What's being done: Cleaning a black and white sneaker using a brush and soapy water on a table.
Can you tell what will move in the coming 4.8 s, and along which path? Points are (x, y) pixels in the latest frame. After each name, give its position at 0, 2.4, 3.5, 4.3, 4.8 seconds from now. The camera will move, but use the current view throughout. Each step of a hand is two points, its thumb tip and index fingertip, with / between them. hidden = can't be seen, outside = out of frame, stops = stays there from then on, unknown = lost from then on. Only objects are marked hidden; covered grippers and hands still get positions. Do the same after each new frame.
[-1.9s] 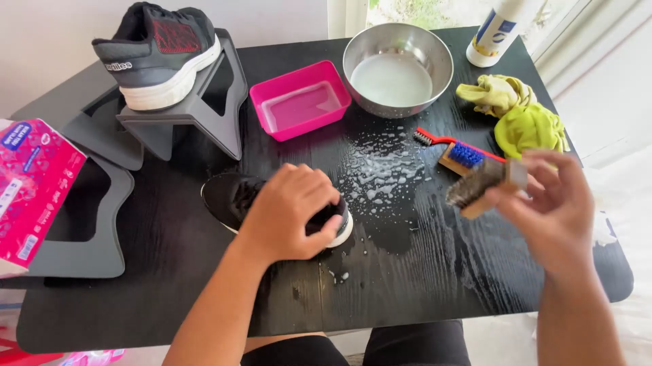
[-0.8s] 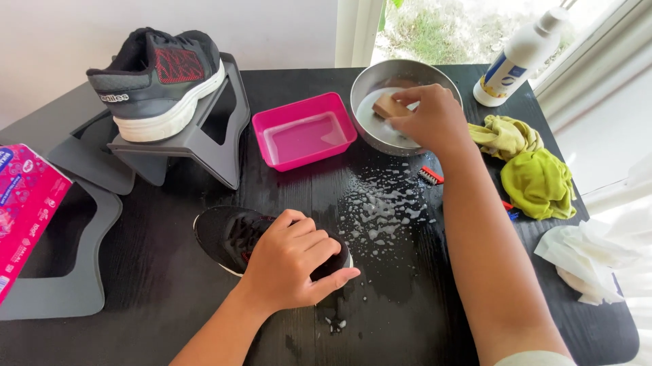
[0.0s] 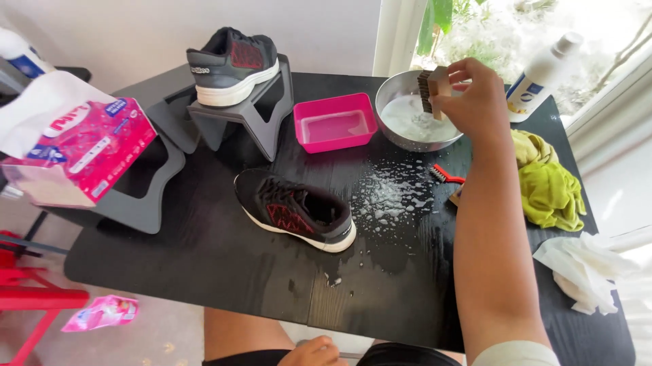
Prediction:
wooden brush with dark bristles: (434, 91) (432, 77) (418, 102) (424, 101) (413, 111)
left hand: (351, 361)/outside (329, 307)/(352, 290) (345, 207)/(326, 201) (336, 200)/(321, 201) (334, 200)/(321, 201)
right hand: (434, 100)/(443, 79) (429, 85)/(422, 60) (418, 110)/(415, 96) (414, 97)/(422, 103) (407, 120)/(412, 102)

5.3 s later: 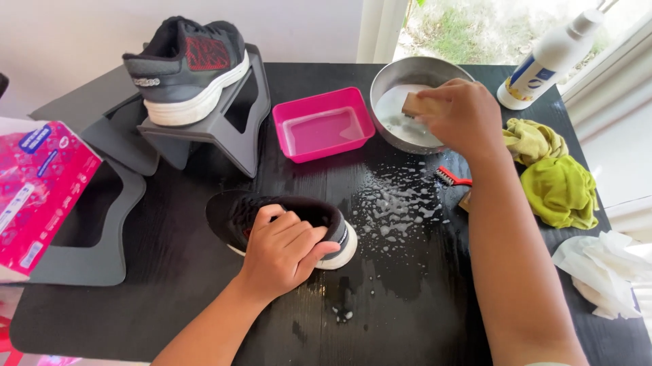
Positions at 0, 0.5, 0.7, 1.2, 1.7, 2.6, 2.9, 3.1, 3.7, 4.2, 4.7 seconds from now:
wooden brush with dark bristles: (421, 107) (420, 112) (416, 116) (419, 91) (419, 87) (418, 97) (419, 74) (351, 75) (314, 126) (310, 110) (311, 124)
black sneaker with white sole and red pattern: (282, 229) (277, 236) (279, 236) (284, 230) (278, 232) (273, 238) (263, 239) (264, 239) (267, 226) stops
left hand: (335, 243)/(322, 236) (341, 246)/(328, 241) (345, 246)/(332, 241) (348, 248)/(328, 245) (344, 248)/(325, 246) (346, 252)/(325, 252) (345, 251)/(316, 254) (349, 252)/(313, 258) stops
right hand: (422, 119)/(417, 95) (421, 124)/(422, 102) (411, 131)/(413, 107) (409, 99)/(419, 73) (409, 99)/(418, 74) (413, 98)/(424, 76) (416, 86)/(421, 58) (348, 90)/(342, 57) (318, 133)/(306, 123) (310, 114)/(303, 95) (309, 131)/(311, 122)

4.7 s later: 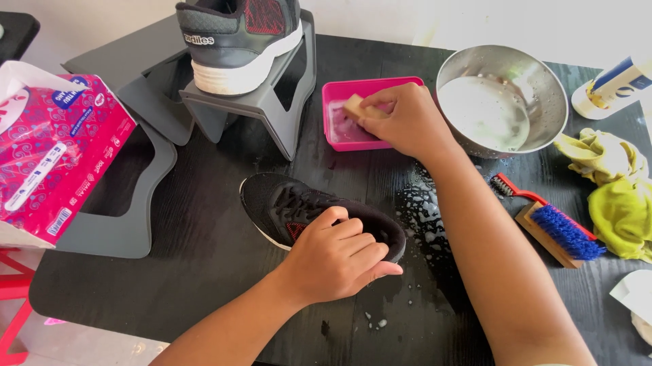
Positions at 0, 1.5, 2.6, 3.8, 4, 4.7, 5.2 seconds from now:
wooden brush with dark bristles: (364, 110) (368, 117) (368, 105) (413, 161) (416, 158) (521, 136) (537, 137)
left hand: (404, 267)/(360, 262) (404, 265)/(362, 261) (401, 270)/(366, 259) (398, 269)/(380, 257) (396, 269)/(379, 256) (399, 269)/(373, 262) (401, 267)/(380, 257)
right hand: (361, 118)/(363, 108) (359, 114)/(363, 111) (358, 91)/(376, 123) (415, 168)/(419, 152) (424, 167)/(418, 155) (533, 156)/(528, 131) (541, 151)/(531, 139)

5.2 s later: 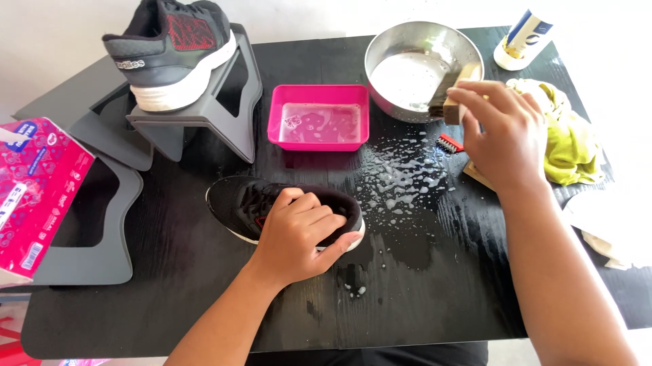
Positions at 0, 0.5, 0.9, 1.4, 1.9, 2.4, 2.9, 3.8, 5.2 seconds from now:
wooden brush with dark bristles: (455, 94) (460, 92) (452, 128) (429, 182) (370, 228) (390, 197) (407, 218) (400, 217) (384, 237)
black sneaker with white sole and red pattern: (285, 212) (289, 215) (302, 203) (305, 193) (287, 199) (293, 198) (303, 205) (307, 208) (303, 205)
left hand: (358, 232)/(341, 228) (364, 236)/(340, 226) (343, 203)/(326, 202) (350, 193)/(334, 192) (343, 190)/(320, 199) (332, 196)/(322, 196) (341, 209)/(328, 209) (339, 220)/(329, 220) (334, 210)/(325, 208)
right hand: (464, 105)/(450, 96) (474, 112)/(460, 92) (455, 142)/(466, 101) (450, 217)/(432, 185) (352, 264)/(351, 258) (370, 223)/(375, 215) (404, 239)/(399, 229) (397, 248)/(387, 221) (354, 268)/(358, 273)

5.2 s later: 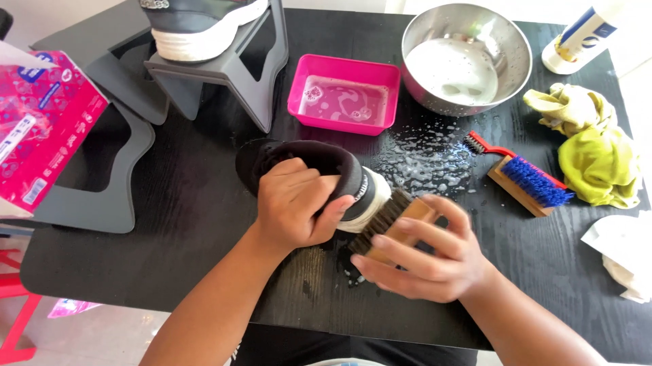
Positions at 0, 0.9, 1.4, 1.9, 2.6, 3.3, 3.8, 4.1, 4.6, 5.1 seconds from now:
wooden brush with dark bristles: (394, 230) (428, 195) (411, 238) (440, 188) (434, 188) (440, 180) (414, 221) (429, 201) (387, 225) (431, 175)
black sneaker with white sole and red pattern: (314, 183) (341, 202) (338, 195) (320, 188) (314, 185) (310, 185) (307, 187) (307, 186) (309, 185) (312, 190)
left hand: (347, 194)/(336, 190) (343, 241)/(338, 227) (354, 223)/(344, 213) (358, 193)/(340, 196) (361, 186)/(339, 189) (356, 186)/(337, 192) (357, 189)/(337, 192) (356, 188)/(336, 190) (356, 190)/(338, 191) (348, 198)/(336, 198)
right hand: (358, 257)/(360, 263) (433, 221)/(425, 169) (395, 291)/(379, 279) (402, 220)/(408, 210) (399, 213)/(405, 200) (401, 203)/(406, 198) (389, 253)/(400, 245) (409, 203)/(410, 219) (342, 256)/(347, 250) (413, 199)/(418, 178)

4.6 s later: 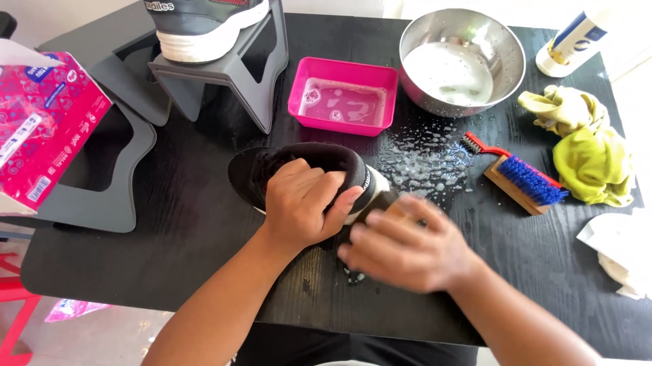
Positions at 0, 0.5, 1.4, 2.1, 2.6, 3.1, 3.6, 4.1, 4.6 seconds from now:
wooden brush with dark bristles: (385, 222) (428, 172) (411, 207) (422, 204) (401, 202) (443, 178) (381, 229) (405, 201) (443, 189)
right hand: (341, 253)/(347, 246) (410, 196)/(415, 175) (392, 243)/(395, 225) (390, 237)/(403, 229) (365, 208)/(402, 217) (406, 200)/(418, 195) (352, 264)/(358, 270) (377, 221)/(396, 195) (414, 212)/(474, 160)

